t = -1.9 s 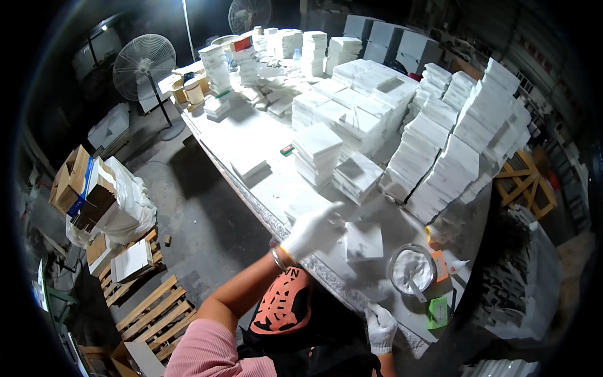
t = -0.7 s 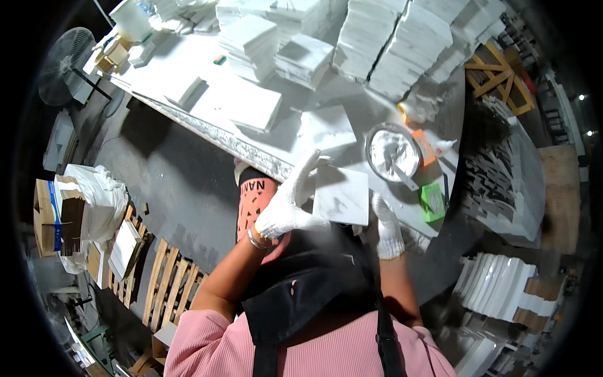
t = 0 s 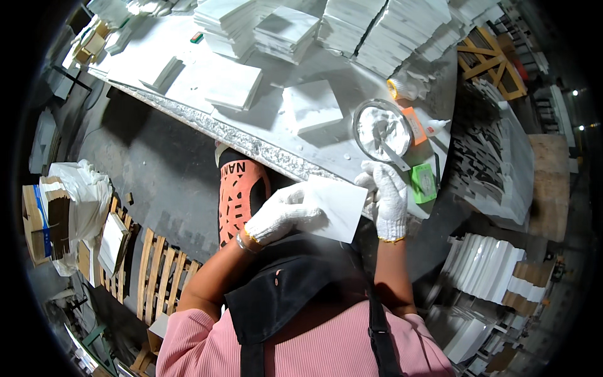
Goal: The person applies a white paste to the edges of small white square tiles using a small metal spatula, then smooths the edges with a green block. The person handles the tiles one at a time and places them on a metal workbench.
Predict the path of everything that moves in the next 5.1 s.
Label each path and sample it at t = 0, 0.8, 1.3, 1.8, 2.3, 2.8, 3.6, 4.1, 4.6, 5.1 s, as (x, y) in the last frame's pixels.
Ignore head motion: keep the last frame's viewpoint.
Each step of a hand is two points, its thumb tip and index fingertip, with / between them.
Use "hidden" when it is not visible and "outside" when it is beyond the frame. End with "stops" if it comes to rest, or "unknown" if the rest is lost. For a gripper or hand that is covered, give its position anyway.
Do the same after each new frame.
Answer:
white square marble tile: (333, 208) (333, 207) (340, 212) (352, 198) (348, 199) (342, 193) (231, 83) (236, 84) stops
white square marble tile: (313, 104) (313, 104) (313, 104) (313, 104) (313, 104) (313, 104) (313, 104) (313, 104) (316, 104) (318, 133)
left hand: (320, 211)/(330, 192) (322, 211)/(331, 189) (323, 190)/(333, 182) (322, 208)/(341, 185) (325, 206)/(341, 183) (316, 194)/(335, 178) (228, 92)/(228, 83) (259, 121)/(262, 120) (311, 134)/(298, 85) (317, 168)/(289, 106)
right hand: (377, 170)/(366, 167) (376, 183)/(374, 175) (363, 196)/(355, 189) (380, 194)/(377, 184) (378, 197)/(372, 186) (372, 192)/(366, 181) (358, 184)/(350, 175) (357, 184)/(348, 176) (355, 187)/(347, 178) (365, 177)/(346, 172)

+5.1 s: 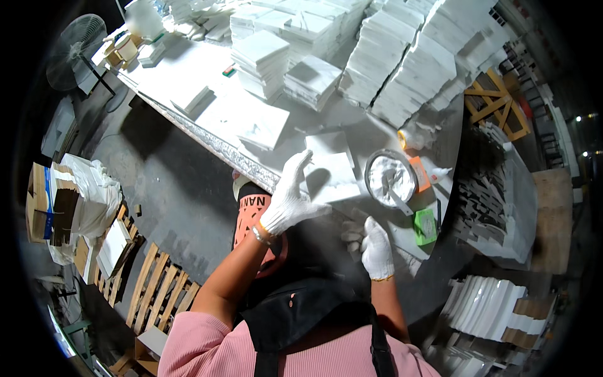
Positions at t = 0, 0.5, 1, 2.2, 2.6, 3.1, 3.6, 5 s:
white square marble tile: (333, 177) (345, 226) (344, 239) (363, 217) (351, 213) (351, 211) (359, 211) (360, 211)
left hand: (328, 208)/(308, 151) (314, 228)/(325, 202) (328, 243)/(343, 225) (352, 224)/(360, 204) (322, 200)/(344, 205) (309, 192)/(347, 196) (347, 213)/(356, 201) (343, 204)/(349, 198)
right hand: (371, 219)/(354, 214) (365, 234)/(359, 220) (376, 218)/(381, 197) (419, 216)/(417, 204) (412, 209)/(418, 203) (399, 206)/(401, 198) (407, 209)/(405, 198) (407, 207)/(403, 199)

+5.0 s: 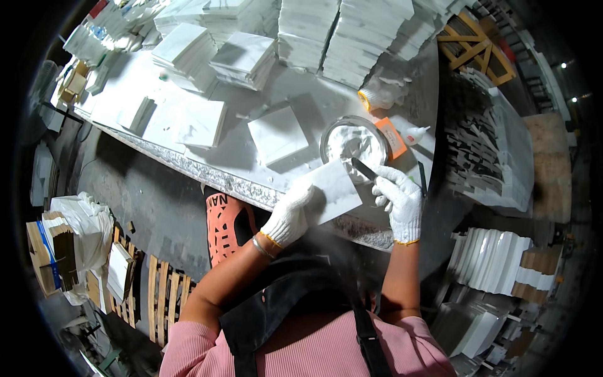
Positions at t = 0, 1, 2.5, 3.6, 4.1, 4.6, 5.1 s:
white square marble tile: (326, 192) (328, 192) (329, 190) (342, 165) (268, 171) (167, 147) (169, 118)
small metal spatula: (364, 170) (362, 167) (363, 171) (372, 146) (371, 165) stops
left hand: (307, 187)/(316, 177) (308, 186)/(312, 175) (303, 193)/(325, 182) (334, 170)/(343, 155) (195, 180)/(251, 156) (130, 174)/(150, 143) (151, 133)/(156, 121)
right hand: (382, 179)/(377, 169) (376, 180)/(375, 167) (380, 181)/(377, 170) (380, 165)/(383, 151) (382, 160)/(391, 148) (307, 188)/(302, 180) (319, 188)/(316, 180)

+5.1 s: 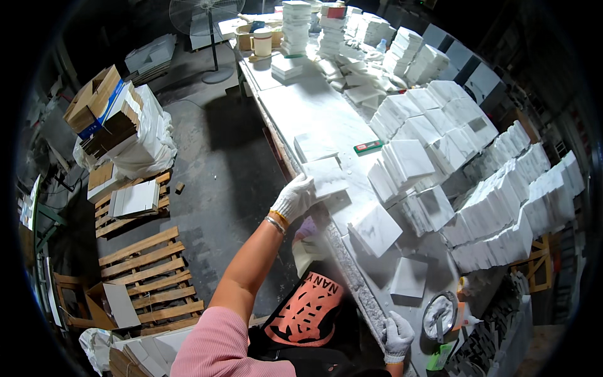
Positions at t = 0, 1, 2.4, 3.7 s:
white square marble tile: (325, 177) (327, 178) (327, 184) (335, 187)
left hand: (312, 178)/(319, 170) (316, 179)/(320, 172) (323, 203)/(307, 160) (318, 162)/(308, 122)

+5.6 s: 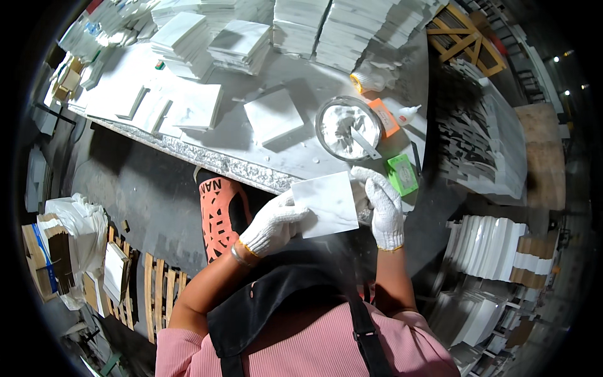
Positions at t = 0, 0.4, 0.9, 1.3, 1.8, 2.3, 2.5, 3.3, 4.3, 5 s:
white square marble tile: (325, 205) (324, 202) (319, 194) (317, 191) (317, 190) (320, 204) (319, 201) (317, 199) (321, 169) (322, 167)
left hand: (307, 208)/(319, 192) (307, 207)/(317, 188) (300, 201)/(310, 180) (300, 195)/(310, 183) (300, 202)/(309, 176) (306, 210)/(315, 190) (306, 207)/(314, 188) (306, 203)/(313, 184) (311, 170)/(318, 160) (313, 167)/(315, 155)
right hand: (365, 188)/(356, 177) (356, 199)/(351, 181) (370, 214)/(363, 204) (326, 224)/(369, 170) (367, 191)/(384, 164) (353, 190)/(352, 169) (358, 184)/(350, 169) (348, 196)/(346, 182) (377, 156)/(376, 146) (376, 154)/(372, 145)

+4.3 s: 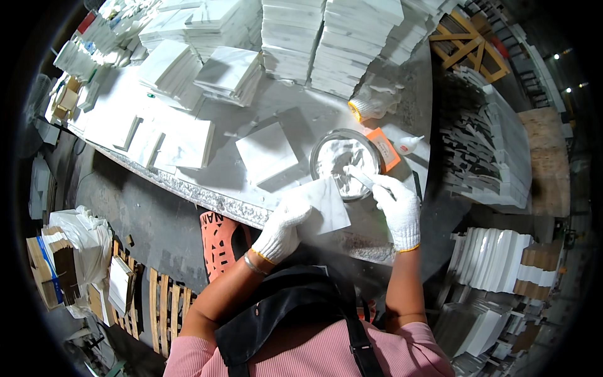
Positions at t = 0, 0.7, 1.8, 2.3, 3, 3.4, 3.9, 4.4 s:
small metal spatula: (362, 178) (359, 176) (352, 183) (349, 181) (354, 184) (352, 189) (355, 174) (355, 181)
right hand: (377, 189)/(376, 177) (375, 188)/(372, 177) (368, 199)/(368, 187) (369, 198)/(368, 186) (375, 200)/(372, 188) (373, 202)/(370, 190) (372, 185)/(369, 174) (374, 196)/(371, 184)

